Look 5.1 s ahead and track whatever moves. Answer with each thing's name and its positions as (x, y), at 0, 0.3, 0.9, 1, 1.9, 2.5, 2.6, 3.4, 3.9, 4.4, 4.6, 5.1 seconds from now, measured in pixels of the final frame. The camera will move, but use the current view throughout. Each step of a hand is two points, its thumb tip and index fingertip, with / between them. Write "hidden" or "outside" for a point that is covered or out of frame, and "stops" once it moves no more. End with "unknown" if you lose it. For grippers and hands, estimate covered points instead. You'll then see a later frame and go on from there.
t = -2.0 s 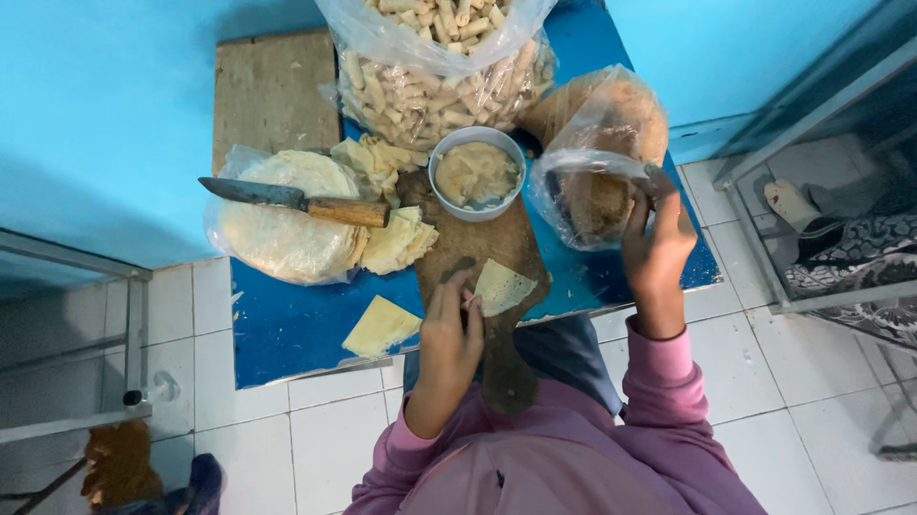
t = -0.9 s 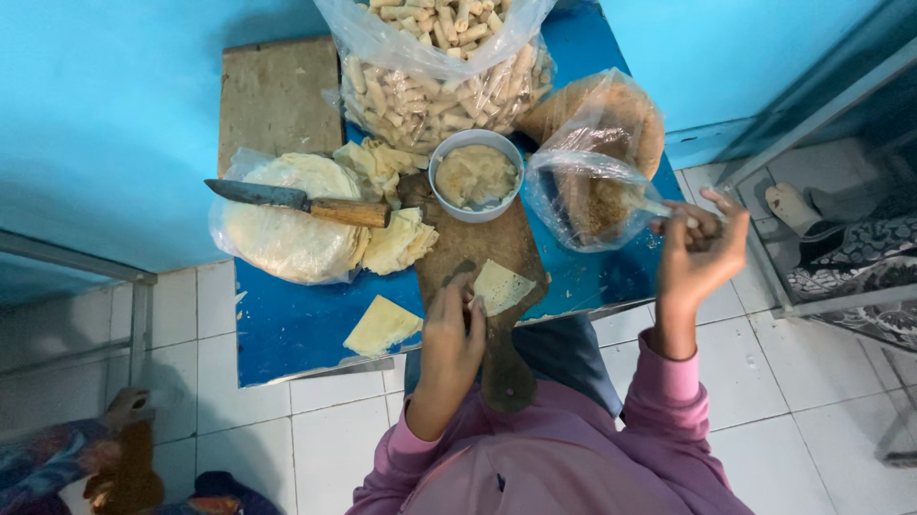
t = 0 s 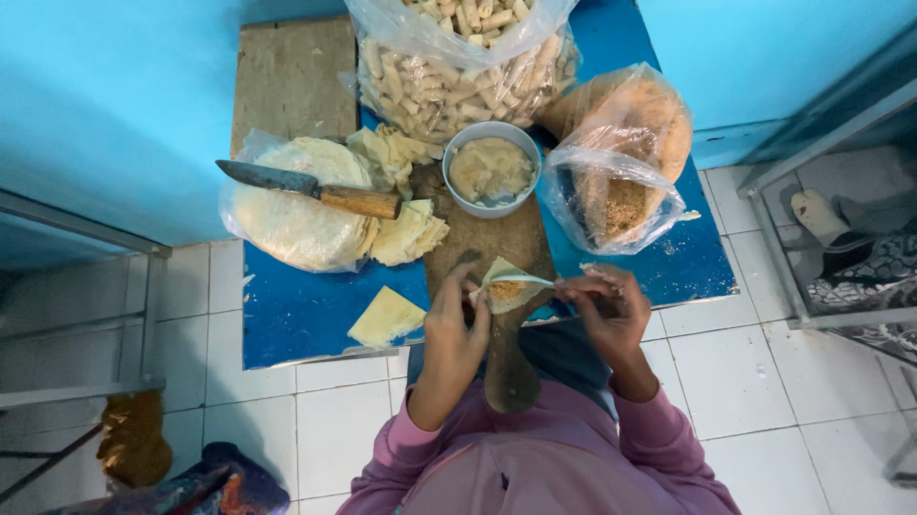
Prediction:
small white plastic spoon: (526, 280) (526, 280) (636, 205) stops
thin pale yellow pastry wrapper: (507, 286) (509, 286) (515, 285) (515, 284) (506, 278) (505, 277) (505, 278) (506, 272) (503, 277) (502, 271) stops
left hand: (481, 294)/(472, 266) (488, 292)/(477, 268) (493, 296)/(500, 285) (495, 298)/(502, 285) (500, 307)/(502, 287) (501, 311)/(504, 292) (501, 309)/(504, 294) (497, 296)/(498, 286) (501, 304)/(500, 289) (496, 289)/(500, 282) (493, 284)/(497, 276) (488, 277)/(489, 268)
right hand: (575, 291)/(592, 270) (575, 289)/(595, 270) (632, 241)/(655, 225) (605, 250)/(633, 233) (524, 303)/(532, 279) (518, 311)/(531, 275) (525, 315)/(532, 272) (523, 293)/(512, 249) (521, 301)/(510, 272) (519, 284)/(505, 256) stops

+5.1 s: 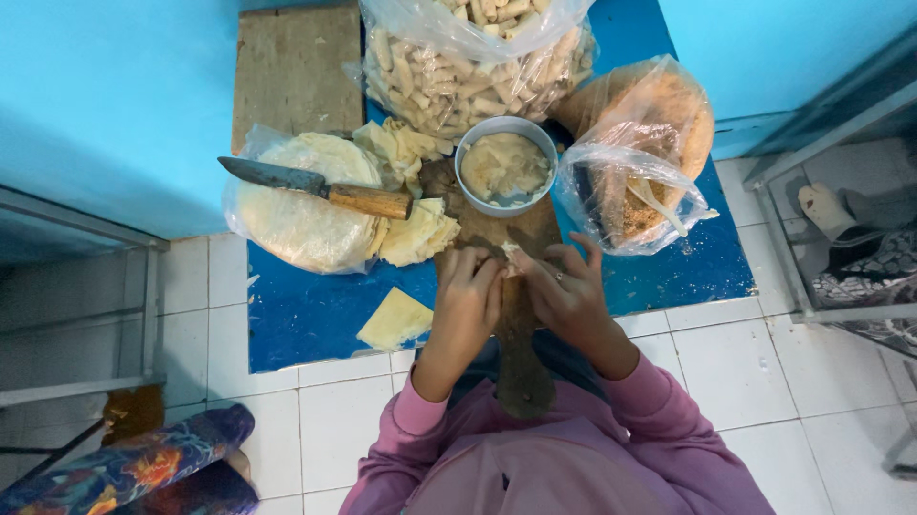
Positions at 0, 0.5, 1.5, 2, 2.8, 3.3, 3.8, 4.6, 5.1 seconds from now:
small stack of cut pastry wrappers: (394, 319) (394, 319) (409, 309) (410, 301) (469, 295) (469, 299) (474, 298) (437, 304) (399, 295)
left hand: (498, 276)/(500, 267) (497, 270)/(490, 246) (401, 308)/(375, 286) (400, 294)/(385, 289) (473, 317)/(464, 309) (458, 304)/(454, 296) (488, 321)/(472, 299) (430, 305)/(414, 290) (409, 295)/(398, 276)
right hand: (530, 277)/(513, 251) (520, 259)/(528, 213) (556, 137)/(579, 46) (477, 311)/(469, 284) (490, 313)/(506, 272) (496, 300)/(507, 246) (496, 304)/(507, 253) (512, 283)/(518, 234) (513, 302)/(498, 273)

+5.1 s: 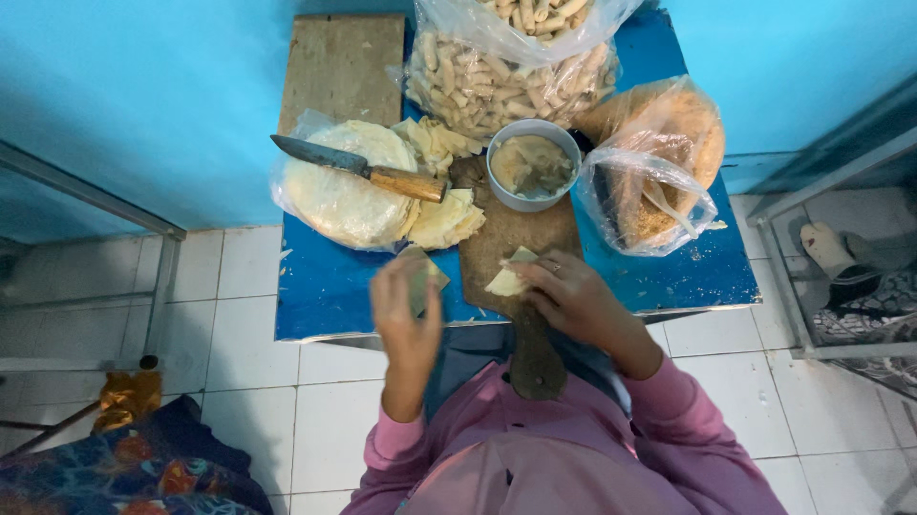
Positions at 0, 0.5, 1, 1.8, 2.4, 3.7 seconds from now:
thin pale yellow pastry wrapper: (512, 275) (532, 274) stops
left hand: (430, 281)/(422, 262) (527, 296)/(516, 266) (514, 299)/(520, 284) (518, 301)/(523, 290) (520, 306)/(519, 291) (530, 298)/(526, 293)
right hand: (526, 298)/(515, 267) (542, 218)/(538, 195) (556, 210)/(556, 171) (564, 235)/(552, 184) (559, 267)/(544, 240) (661, 219)/(686, 198)

